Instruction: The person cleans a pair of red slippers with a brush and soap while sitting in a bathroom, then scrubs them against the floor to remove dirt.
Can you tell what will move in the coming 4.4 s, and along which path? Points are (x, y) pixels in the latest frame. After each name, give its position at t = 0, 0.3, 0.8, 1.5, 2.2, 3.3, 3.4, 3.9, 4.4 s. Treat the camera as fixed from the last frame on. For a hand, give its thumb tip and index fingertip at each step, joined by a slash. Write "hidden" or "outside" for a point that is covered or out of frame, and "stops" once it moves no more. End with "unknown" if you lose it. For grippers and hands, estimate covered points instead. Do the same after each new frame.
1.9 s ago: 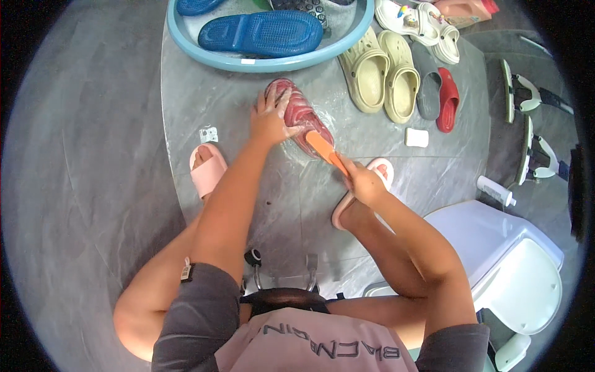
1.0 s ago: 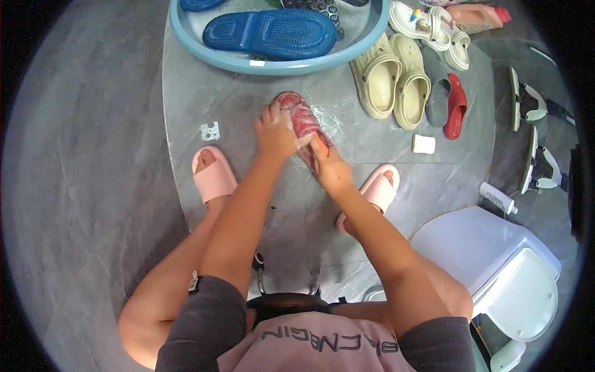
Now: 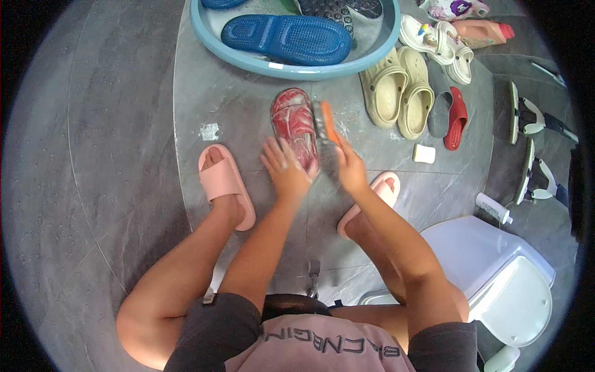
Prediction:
soapy red slipper: (295, 128) (278, 121) (283, 136) (298, 136) (315, 145) (320, 149) (316, 150) (318, 149) (326, 145)
orange scrub brush: (329, 129) (313, 163) (310, 184) (323, 117) (332, 117) (363, 134) (350, 141) (354, 159) (383, 140)
left hand: (311, 161)/(292, 134) (300, 166)/(296, 139) (302, 184)/(291, 158) (305, 175)/(305, 153) (301, 180)/(313, 160) (299, 180)/(311, 162) (298, 181)/(310, 162) (305, 177)/(312, 157) (307, 179)/(314, 156)
right hand: (338, 148)/(339, 132) (320, 177)/(322, 162) (314, 199)/(318, 183) (330, 143)/(331, 126) (355, 123)/(354, 116) (381, 143)/(377, 141) (374, 150)/(372, 147) (367, 169)/(368, 169) (374, 157)/(374, 150)

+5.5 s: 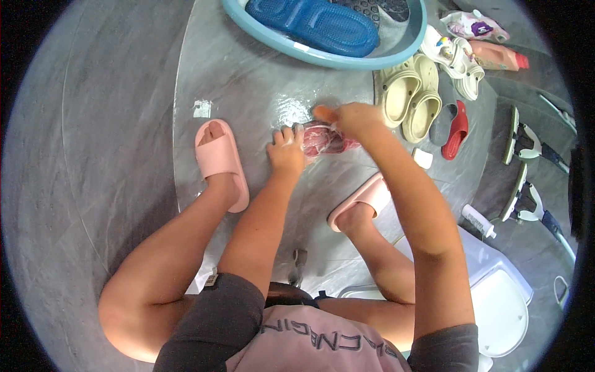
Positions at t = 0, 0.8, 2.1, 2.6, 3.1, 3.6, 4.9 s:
soapy red slipper: (321, 139) (335, 124) outside outside outside (508, 313) hidden
orange scrub brush: (326, 114) (370, 144) outside (349, 333) (332, 299) (488, 297) (530, 314)
left hand: (309, 160)/(298, 126) (349, 140)/(341, 134) outside/(435, 360) outside unknown
right hand: (333, 120)/(342, 121) (368, 150)/(374, 150) (415, 345)/outside (409, 314)/(408, 331) (385, 292)/(381, 290) (458, 317)/(452, 304) (488, 347)/(530, 298)

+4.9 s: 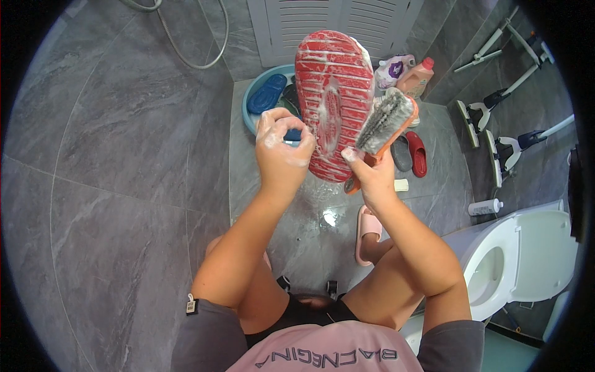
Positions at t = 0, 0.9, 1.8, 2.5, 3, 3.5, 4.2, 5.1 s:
soapy red slipper: (333, 104) (329, 104) (357, 99) (371, 102) (374, 105) (369, 105) (354, 113) (270, 167)
orange scrub brush: (381, 135) (380, 136) (397, 128) (412, 127) (415, 131) (410, 131) (397, 133) (357, 165)
left hand: (304, 130)/(302, 126) (305, 130)/(300, 127) (294, 131)/(296, 132) (292, 144)/(298, 134) (275, 124)/(296, 135) (282, 144)/(275, 119) (280, 132)/(299, 125) (265, 120)/(290, 108)
right hand: (345, 151)/(357, 131) (342, 156)/(353, 140) (363, 140)/(372, 124) (378, 139)/(382, 128) (383, 137)/(385, 132) (380, 138)/(382, 132) (374, 146)/(369, 139) (341, 163)/(356, 138)

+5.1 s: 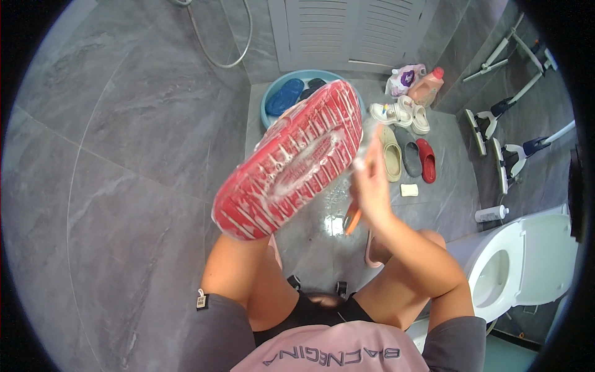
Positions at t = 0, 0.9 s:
soapy red slipper: (293, 161) (300, 174)
orange scrub brush: (370, 163) (338, 139)
left hand: (291, 117)/(312, 109) (306, 117)/(316, 119)
right hand: (357, 160)/(369, 138) (333, 181)/(331, 145)

